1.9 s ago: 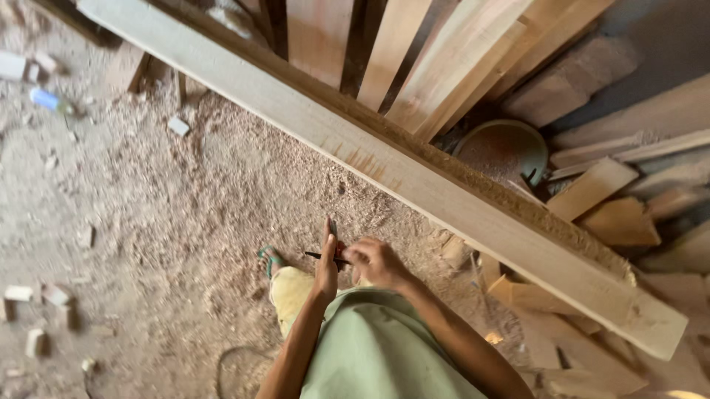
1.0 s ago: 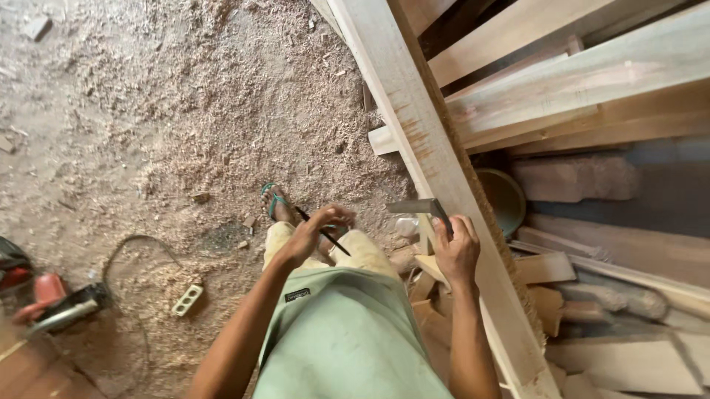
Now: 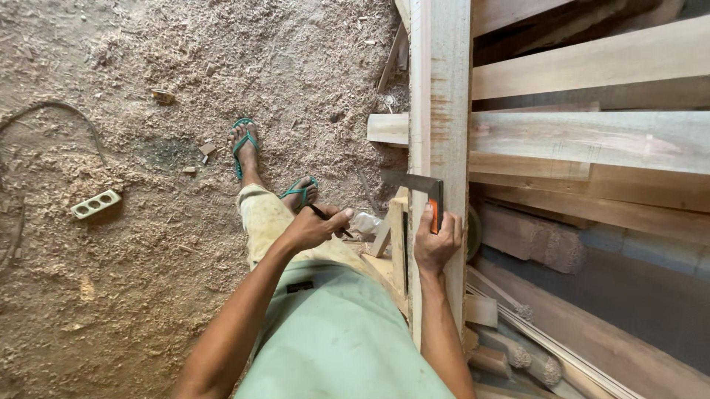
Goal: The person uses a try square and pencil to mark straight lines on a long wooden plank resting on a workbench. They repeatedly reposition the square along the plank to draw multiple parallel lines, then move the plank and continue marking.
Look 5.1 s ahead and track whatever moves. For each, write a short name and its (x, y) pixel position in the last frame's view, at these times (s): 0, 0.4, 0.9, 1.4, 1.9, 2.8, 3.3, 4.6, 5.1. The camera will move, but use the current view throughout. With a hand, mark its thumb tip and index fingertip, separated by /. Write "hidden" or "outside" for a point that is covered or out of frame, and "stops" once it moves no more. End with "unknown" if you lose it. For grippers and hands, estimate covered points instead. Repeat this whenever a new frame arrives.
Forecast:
black pencil: (330, 219) (331, 214) (344, 199) (366, 179) (394, 173) (404, 176) (372, 180) (383, 165) (379, 170)
left hand: (351, 212)/(345, 231) (354, 212)/(350, 220) (363, 205)/(364, 199) (385, 181)/(389, 179) (407, 170)/(414, 176) (418, 173)/(419, 180) (390, 175)/(395, 185) (402, 161)/(406, 169) (399, 164)/(405, 175)

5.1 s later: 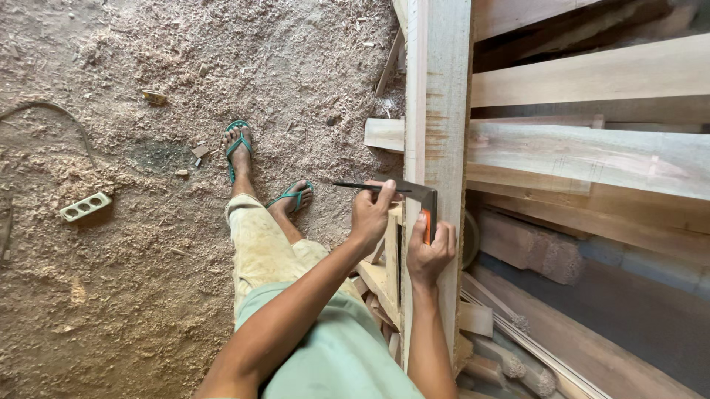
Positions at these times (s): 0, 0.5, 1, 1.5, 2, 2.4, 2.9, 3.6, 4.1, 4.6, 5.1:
try square with orange handle: (423, 195) (422, 171) (422, 170) (425, 170) (425, 171) (422, 157) stops
black pencil: (369, 187) (354, 186) (355, 184) (380, 156) (381, 165) (358, 180) (347, 173) (364, 163) (383, 152) (375, 150) (379, 144)
left hand: (391, 183)/(397, 193) (375, 180)/(381, 191) (374, 175)/(380, 188) (397, 151)/(403, 160) (401, 164)/(405, 173) (375, 173)/(378, 191) (369, 167)/(372, 178) (382, 157)/(384, 170) (400, 148)/(402, 159) (392, 146)/(394, 150) (398, 146)/(401, 161)
right hand: (424, 217)/(427, 224) (422, 193)/(430, 201) (422, 192)/(429, 202) (421, 191)/(431, 201) (422, 191)/(431, 202) (423, 180)/(430, 190) (423, 182)/(429, 191) (423, 181)/(430, 190) (423, 180)/(430, 189) (423, 181)/(429, 188) (424, 182)/(429, 194)

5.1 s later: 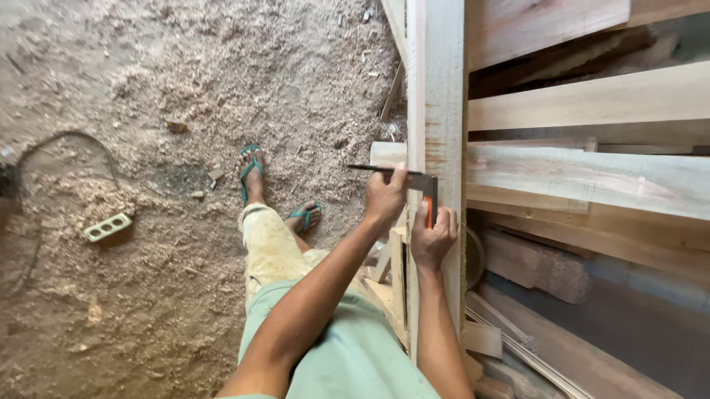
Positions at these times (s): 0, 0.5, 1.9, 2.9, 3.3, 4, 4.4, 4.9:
try square with orange handle: (425, 184) (420, 178) outside outside outside outside outside outside
black pencil: (383, 170) (310, 174) outside outside outside outside outside outside
left hand: (400, 170)/(403, 184) (327, 167)/(331, 174) outside outside outside outside outside outside
right hand: (425, 204)/(430, 214) (423, 201)/(430, 208) outside outside outside outside outside outside

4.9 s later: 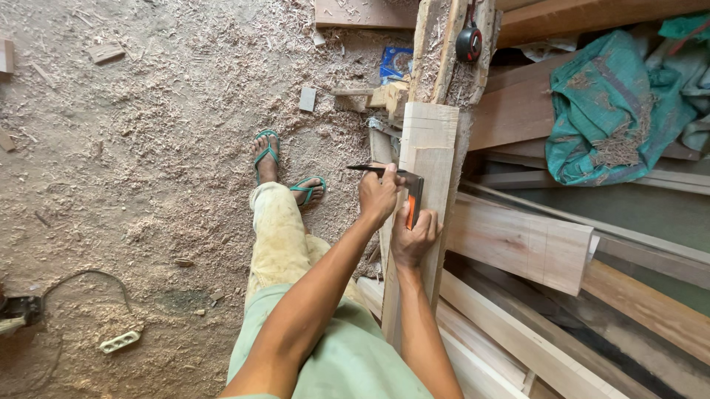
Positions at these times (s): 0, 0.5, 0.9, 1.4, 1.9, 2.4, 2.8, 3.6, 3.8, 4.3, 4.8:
try square with orange handle: (413, 183) (409, 177) (408, 172) (409, 173) (413, 172) (414, 176) (414, 176) (414, 177) (407, 180) (354, 235) (299, 257)
black pencil: (375, 168) (353, 180) (355, 182) (361, 175) (370, 157) (383, 160) (379, 160) (375, 167) (369, 190) (364, 225) (257, 207)
left hand: (391, 166)/(396, 178) (369, 174)/(377, 185) (372, 179)/(378, 188) (379, 169)/(385, 179) (384, 151)/(387, 159) (393, 159)/(395, 162) (392, 158)/(393, 159) (398, 169)/(403, 178) (390, 190)/(394, 205) (372, 234)/(382, 237) (260, 222)/(274, 219)
right hand: (407, 205)/(414, 215) (408, 201)/(415, 210) (408, 196)/(415, 207) (408, 196)/(414, 207) (408, 196)/(415, 207) (409, 197)/(415, 208) (408, 197)/(414, 208) (409, 197)/(415, 208) (407, 206)/(414, 215) (356, 269)/(361, 264) (279, 273)/(289, 262)

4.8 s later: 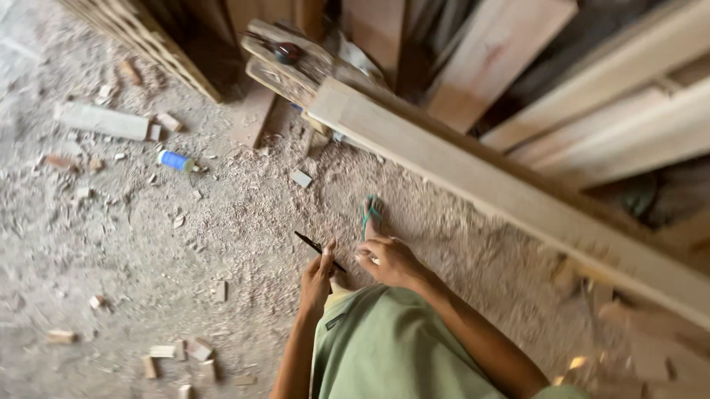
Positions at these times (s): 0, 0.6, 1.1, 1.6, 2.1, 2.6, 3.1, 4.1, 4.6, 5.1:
try square with orange handle: (368, 243) (364, 296) (452, 354) (456, 342) (460, 328) (464, 314) (346, 287) (401, 348) (381, 291) (390, 260)
black pencil: (319, 250) (378, 297) (466, 358) (496, 384) outside (533, 342) (520, 227) (483, 168) (531, 235) (552, 239)
left hand: (327, 253)/(336, 245) (384, 309)/(385, 297) (473, 377)/(466, 361) (505, 398)/(501, 381) outside (479, 326)/(466, 289) (364, 279)/(337, 270) (409, 335)/(393, 338) (393, 283)/(372, 283) (402, 257)/(387, 255)
right hand: (359, 259)/(361, 250) (390, 327)/(389, 322) (473, 387)/(467, 388) outside/(506, 398) outside (514, 338)/(506, 332) (500, 220)/(492, 218) (478, 171)/(486, 182) (522, 231)/(518, 220) (547, 233)/(544, 221)

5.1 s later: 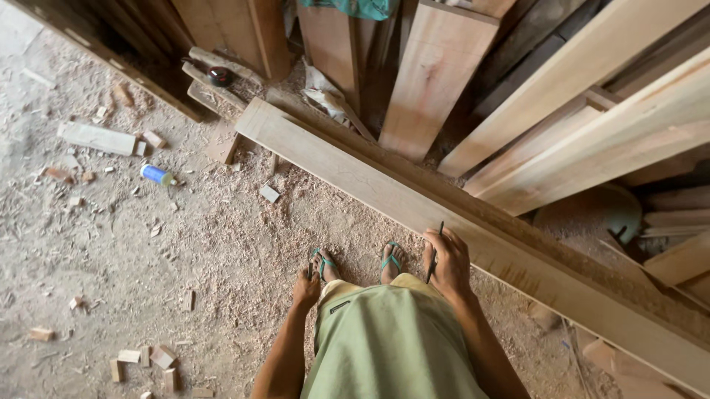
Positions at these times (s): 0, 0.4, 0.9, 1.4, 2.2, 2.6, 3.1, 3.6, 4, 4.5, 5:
try square with orange handle: (309, 272) (294, 273) (202, 202) (301, 162) (289, 124) (289, 122) (288, 122) (290, 122) (287, 121) stops
black pencil: (434, 253) (424, 265) (387, 255) (375, 214) (332, 176) (328, 175) (331, 178) (333, 178) (315, 136) (276, 96) (283, 86)
left hand: (320, 268)/(310, 266) (302, 267)/(290, 271) (217, 226)/(218, 223) (291, 190)/(297, 190) (284, 154)/(289, 154) (286, 153)/(289, 153) (284, 153)/(290, 155) (285, 153)/(291, 154) (283, 152)/(289, 157) (279, 149)/(281, 158) (280, 149)/(281, 159)
right hand: (429, 246)/(427, 234) (417, 258)/(417, 246) (378, 248)/(378, 235) (365, 210)/(362, 197) (323, 173)/(317, 162) (323, 177)/(315, 164) (327, 180)/(319, 167) (329, 179)/(321, 166) (303, 132)/(314, 146) (262, 103)/(275, 112) (268, 91)/(282, 100)

